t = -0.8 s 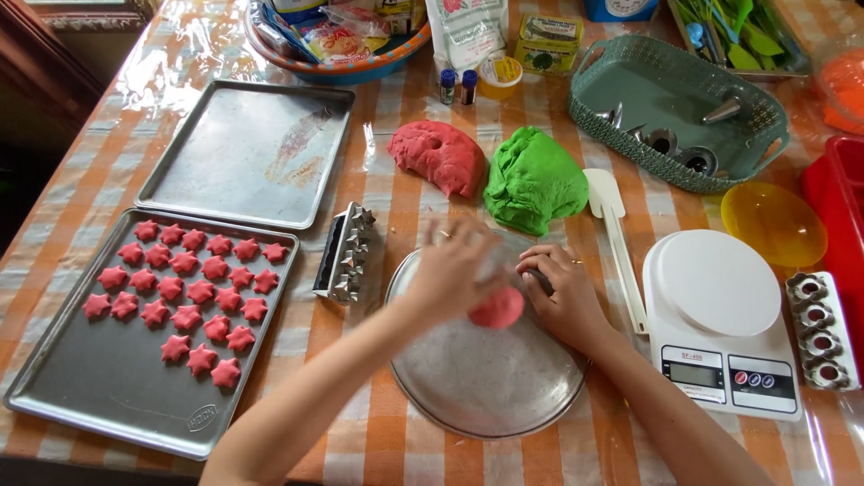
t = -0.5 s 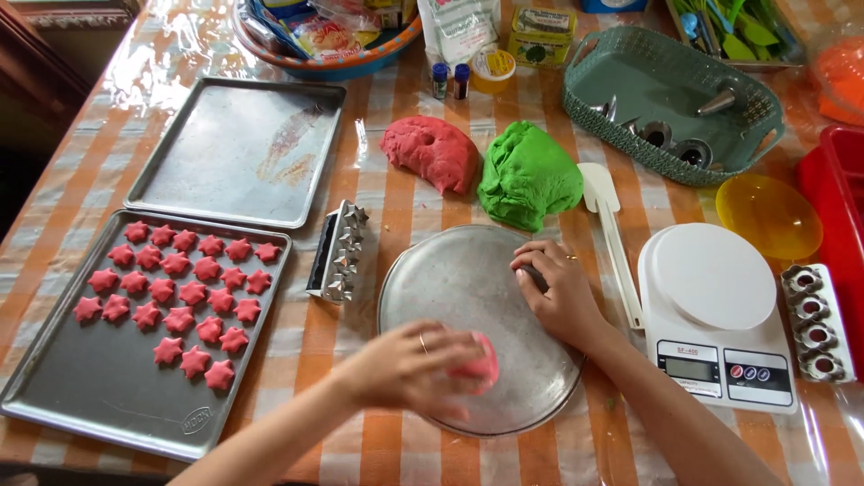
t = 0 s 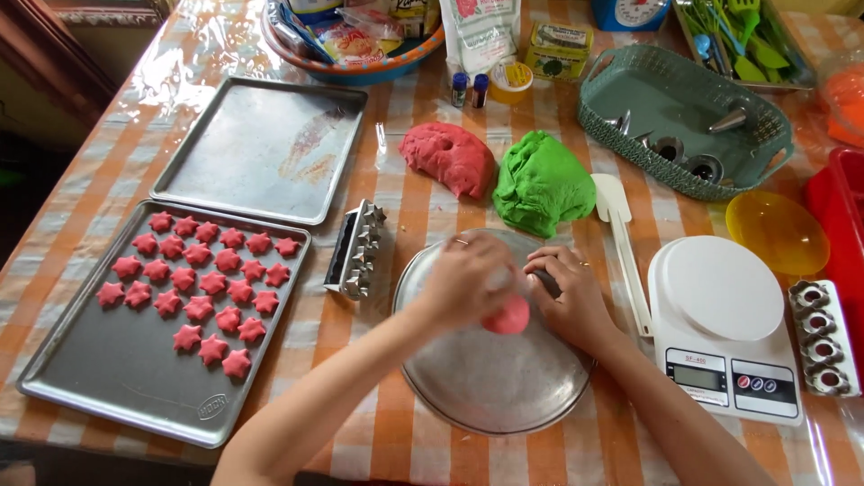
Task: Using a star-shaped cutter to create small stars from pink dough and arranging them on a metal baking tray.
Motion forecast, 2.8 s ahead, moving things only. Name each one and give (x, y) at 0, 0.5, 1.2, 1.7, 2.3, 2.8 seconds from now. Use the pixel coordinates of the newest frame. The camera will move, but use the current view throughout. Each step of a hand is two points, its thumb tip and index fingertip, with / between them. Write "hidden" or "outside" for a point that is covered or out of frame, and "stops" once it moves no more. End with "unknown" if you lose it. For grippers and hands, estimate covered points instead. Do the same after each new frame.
small pink dough ball: (505, 312) (496, 321) (483, 334) (526, 336) (520, 376) (502, 320)
left hand: (515, 287)/(513, 274) (509, 427)/(542, 366) (485, 333)/(502, 293) (549, 307)/(561, 277) (540, 415)/(561, 362) (491, 272)/(492, 227)

